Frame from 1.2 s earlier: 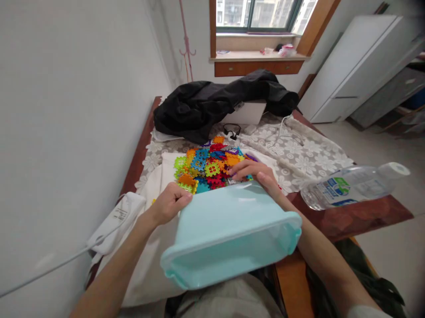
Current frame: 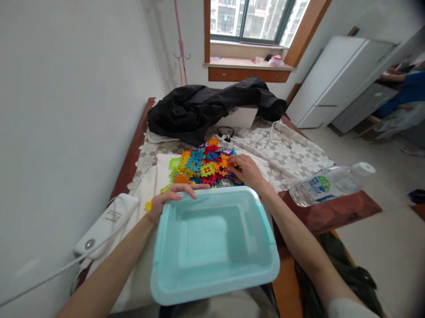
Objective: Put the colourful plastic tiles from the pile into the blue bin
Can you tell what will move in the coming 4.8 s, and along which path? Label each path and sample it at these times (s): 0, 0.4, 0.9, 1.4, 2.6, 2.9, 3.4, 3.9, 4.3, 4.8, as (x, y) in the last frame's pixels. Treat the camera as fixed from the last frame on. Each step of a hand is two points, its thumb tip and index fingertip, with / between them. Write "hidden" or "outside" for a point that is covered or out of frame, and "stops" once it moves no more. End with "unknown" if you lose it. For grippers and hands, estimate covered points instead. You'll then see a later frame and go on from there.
orange and yellow tile pair: (226, 162) (226, 164) (232, 161) (210, 246) stops
orange and purple tile pair: hidden hidden hidden hidden (245, 156) (213, 234) stops
yellow square tile: hidden hidden hidden hidden (231, 173) (231, 173) (231, 173) (240, 166) (213, 221) (213, 221)
right hand: (227, 169)/(227, 165) (232, 168)/(227, 166) (238, 159)/(238, 156) (245, 174)/(229, 177) (244, 156)/(241, 155) (258, 199)/(231, 179) (228, 173)/(224, 170) (246, 158)/(242, 157) (232, 167)/(230, 158) (237, 163)/(234, 162)

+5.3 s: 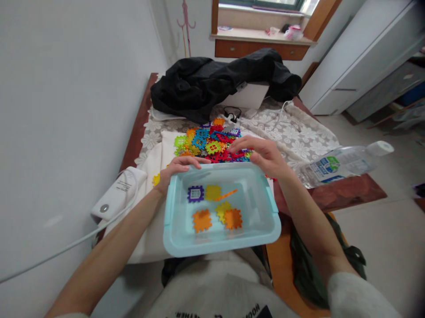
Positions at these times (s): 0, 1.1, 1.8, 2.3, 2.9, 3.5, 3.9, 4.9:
purple and red tile pair: hidden (252, 138) (199, 205) stops
purple and red tile pair: hidden hidden hidden (237, 136) (239, 141) (242, 145) (247, 142) (214, 203)
right hand: (250, 158)/(232, 155) (252, 137)/(253, 130) (234, 147)/(231, 135) (235, 151)/(232, 142) (232, 153)/(233, 146) (237, 150)/(237, 142) (246, 143)/(243, 139) (237, 151)/(238, 139)

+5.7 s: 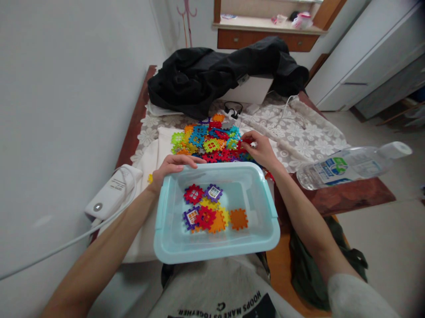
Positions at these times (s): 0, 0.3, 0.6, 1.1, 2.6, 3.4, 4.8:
red and lime green tile pair: (239, 143) (244, 138) (250, 148) (231, 198) stops
purple and red tile pair: hidden hidden hidden hidden (245, 153) (229, 170) (212, 192)
right hand: (242, 144)/(242, 142) (249, 134)/(253, 131) (258, 139)/(258, 138) (231, 151)/(231, 139) (246, 136)/(256, 153) (232, 158)/(230, 169) (234, 147)/(228, 145)

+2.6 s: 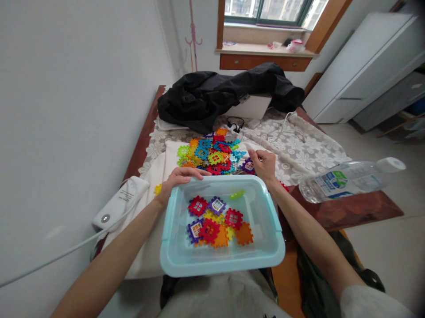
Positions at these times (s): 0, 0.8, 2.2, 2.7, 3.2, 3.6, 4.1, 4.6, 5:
purple and red tile pair: (248, 165) (234, 182) (218, 204) stops
turquoise square tile: hidden hidden (237, 160) (239, 157) (222, 230) stops
turquoise and orange tile pair: hidden hidden hidden hidden hidden (234, 165) (231, 163) (255, 162) (235, 219)
right hand: (249, 150)/(260, 165) (239, 173)/(235, 181) (237, 159)/(232, 157) (242, 155)/(239, 151) (254, 156)/(245, 169) (228, 172)/(225, 162) (235, 162)/(230, 161) (256, 159)/(252, 151) (228, 170)/(227, 151)

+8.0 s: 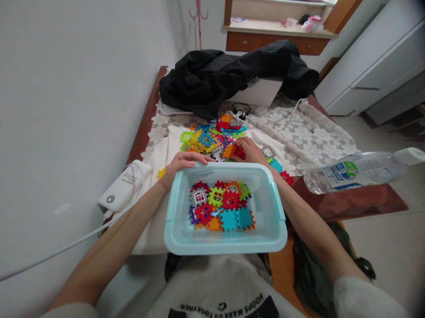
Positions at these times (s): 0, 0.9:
orange and red tile bunch: (234, 151) (260, 140)
right hand: (233, 156)/(231, 146) (259, 143)/(259, 131)

